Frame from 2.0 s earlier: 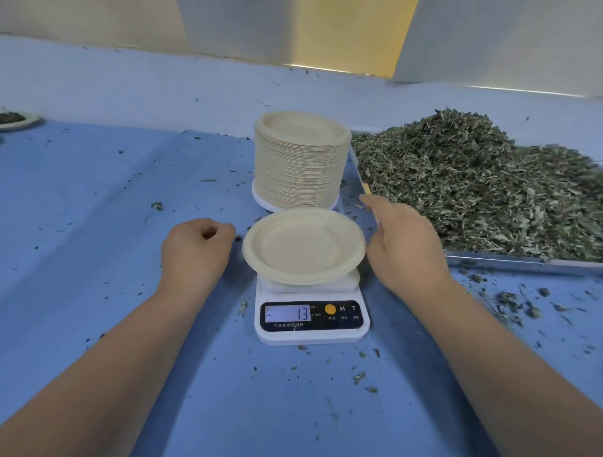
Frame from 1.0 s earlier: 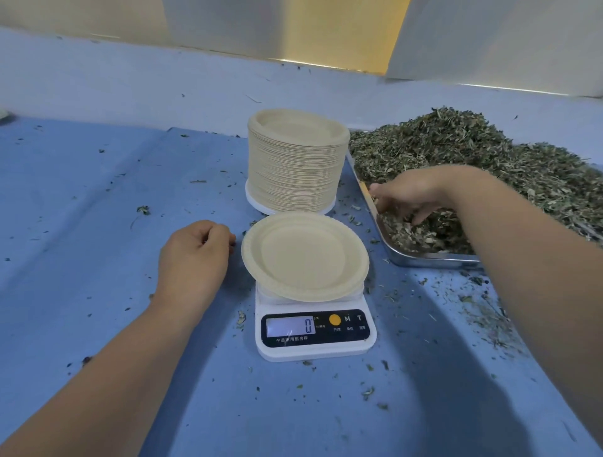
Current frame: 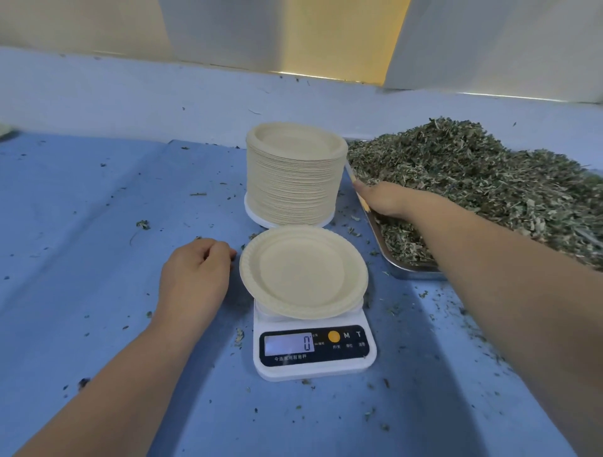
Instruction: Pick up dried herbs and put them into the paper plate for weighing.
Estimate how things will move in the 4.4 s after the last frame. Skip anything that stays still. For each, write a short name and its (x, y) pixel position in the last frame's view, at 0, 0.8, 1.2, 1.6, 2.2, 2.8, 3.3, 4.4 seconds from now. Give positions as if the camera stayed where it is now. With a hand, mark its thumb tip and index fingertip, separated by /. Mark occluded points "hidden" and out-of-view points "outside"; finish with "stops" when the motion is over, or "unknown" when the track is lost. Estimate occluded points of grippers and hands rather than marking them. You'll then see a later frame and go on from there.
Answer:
handful of dried herbs: hidden hidden hidden hidden (423, 211) (419, 221) (443, 179) (300, 268)
left hand: (218, 252)/(227, 266) (218, 259)/(219, 271) (216, 259)/(223, 267) (218, 259)/(227, 266) (226, 256)/(236, 264) (225, 257)/(238, 266) (226, 259)/(238, 268) (253, 243)/(273, 228)
right hand: (352, 179)/(368, 204) (370, 229)/(379, 226) (403, 216)/(404, 201) (409, 209)/(418, 198) (407, 209)/(423, 204) (404, 215)/(407, 218) (429, 169)/(428, 172) (333, 250)/(321, 244)

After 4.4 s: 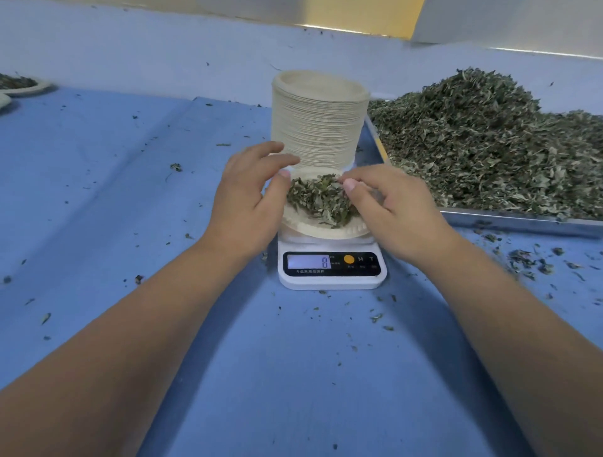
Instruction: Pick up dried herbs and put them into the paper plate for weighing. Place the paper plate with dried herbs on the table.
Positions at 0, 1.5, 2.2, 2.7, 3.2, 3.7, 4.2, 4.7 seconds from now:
beige paper plate: (323, 204) (328, 204) (107, 195) outside hidden hidden hidden hidden
handful of dried herbs: (321, 199) (328, 200) (102, 191) outside hidden hidden hidden hidden
left hand: (280, 170)/(297, 161) (280, 172)/(270, 153) (29, 175)/(37, 155) outside unknown
right hand: (352, 180)/(341, 179) (372, 181)/(369, 182) (153, 215)/(157, 191) outside outside unknown

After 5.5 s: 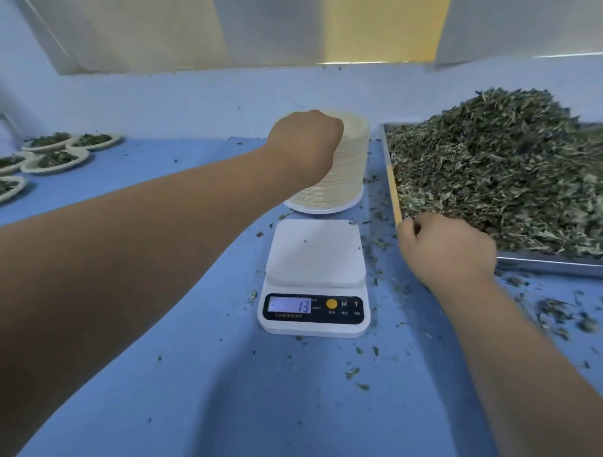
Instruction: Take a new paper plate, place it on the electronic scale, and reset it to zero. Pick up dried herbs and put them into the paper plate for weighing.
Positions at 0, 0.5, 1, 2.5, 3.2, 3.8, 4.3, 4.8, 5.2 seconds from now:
beige paper plate: (330, 125) (328, 125) (327, 125) (320, 238) (316, 245) stops
handful of dried herbs: hidden hidden hidden hidden hidden hidden (426, 196) (428, 202) (321, 172)
left hand: (310, 138)/(320, 141) (306, 139)/(311, 147) (318, 139)/(354, 115) (250, 233)/(263, 206) (248, 216)/(256, 203) (246, 216)/(259, 208) (246, 217)/(260, 210) (249, 218)/(264, 212) (250, 218)/(265, 212)
right hand: (413, 215)/(421, 244) (415, 217)/(421, 246) (415, 218)/(421, 246) (387, 240)/(361, 210) (386, 212)/(407, 198) (395, 198)/(417, 221) (413, 183)/(426, 197) (413, 186)/(426, 199) (312, 142)/(329, 153)

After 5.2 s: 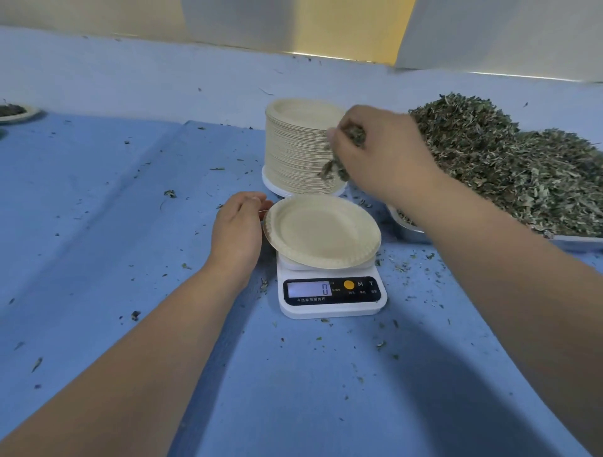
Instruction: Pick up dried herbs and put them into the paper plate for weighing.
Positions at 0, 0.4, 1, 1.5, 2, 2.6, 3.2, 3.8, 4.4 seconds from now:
handful of dried herbs: (343, 155) (324, 228) stops
left hand: (250, 204)/(267, 198) (256, 200)/(271, 197) (263, 202)/(278, 193) (261, 204)/(274, 192) (261, 202)/(272, 193) (256, 200)/(271, 197) (259, 200)/(273, 197) (260, 200)/(273, 199) (296, 205)/(283, 183)
right hand: (332, 126)/(342, 139) (307, 181)/(312, 168) (391, 200)/(410, 224) (377, 212)/(411, 234) (375, 215)/(401, 220) (380, 195)/(415, 228) (369, 145)/(392, 186) (296, 194)/(307, 191) (350, 200)/(354, 191)

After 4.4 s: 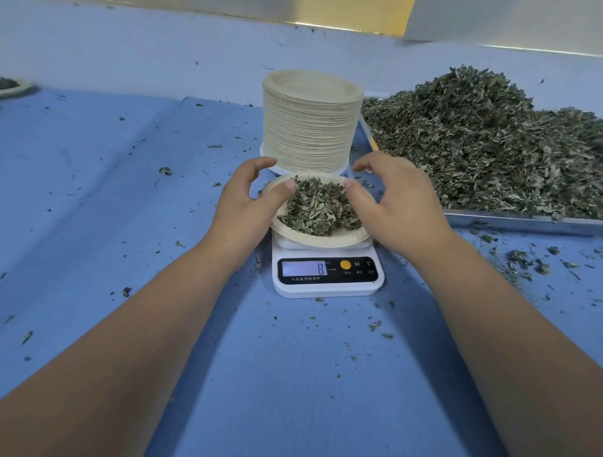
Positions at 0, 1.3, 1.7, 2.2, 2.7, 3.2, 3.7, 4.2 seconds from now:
pinch of dried herbs: hidden hidden (319, 210) (332, 172) (344, 166) hidden hidden hidden
left hand: (292, 181)/(279, 159) (307, 201)/(291, 160) (307, 202)/(292, 162) (299, 191)/(299, 162) (303, 193)/(302, 165) (310, 196)/(297, 159) (294, 184)/(290, 161) (309, 193)/(299, 156)
right hand: (349, 177)/(353, 168) (326, 213)/(315, 202) (324, 217)/(316, 210) (343, 171)/(338, 163) (354, 163)/(350, 152) (395, 180)/(386, 172) (375, 181)/(376, 195) (382, 175)/(376, 177)

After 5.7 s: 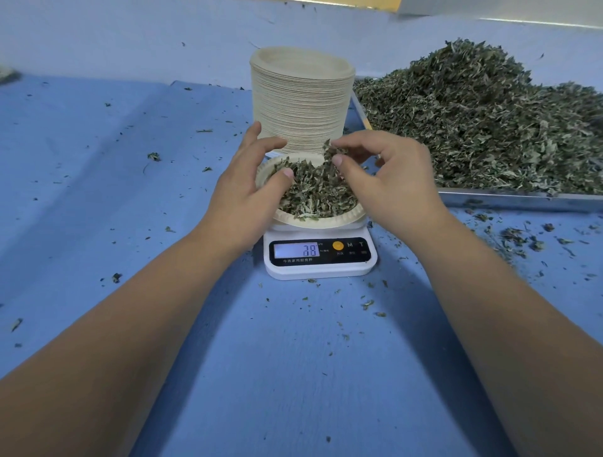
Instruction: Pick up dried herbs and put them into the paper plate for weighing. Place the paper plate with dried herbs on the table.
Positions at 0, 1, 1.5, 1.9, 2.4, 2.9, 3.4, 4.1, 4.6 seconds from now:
beige paper plate: (314, 190) (314, 190) (314, 191) (305, 190) (166, 175) (19, 164) (22, 107) (16, 81) (11, 78)
handful of dried herbs: (315, 189) (315, 189) (313, 188) (303, 187) (134, 175) outside outside outside outside
left hand: (288, 171)/(290, 142) (269, 159)/(275, 142) (270, 160)/(277, 143) (258, 159)/(267, 148) (96, 160)/(115, 138) outside outside outside outside
right hand: (338, 157)/(332, 145) (379, 164)/(369, 159) (368, 167)/(357, 161) (348, 176)/(345, 174) (163, 225)/(196, 192) (21, 191)/(57, 174) (26, 122)/(56, 115) (36, 91)/(45, 89) (24, 94)/(34, 99)

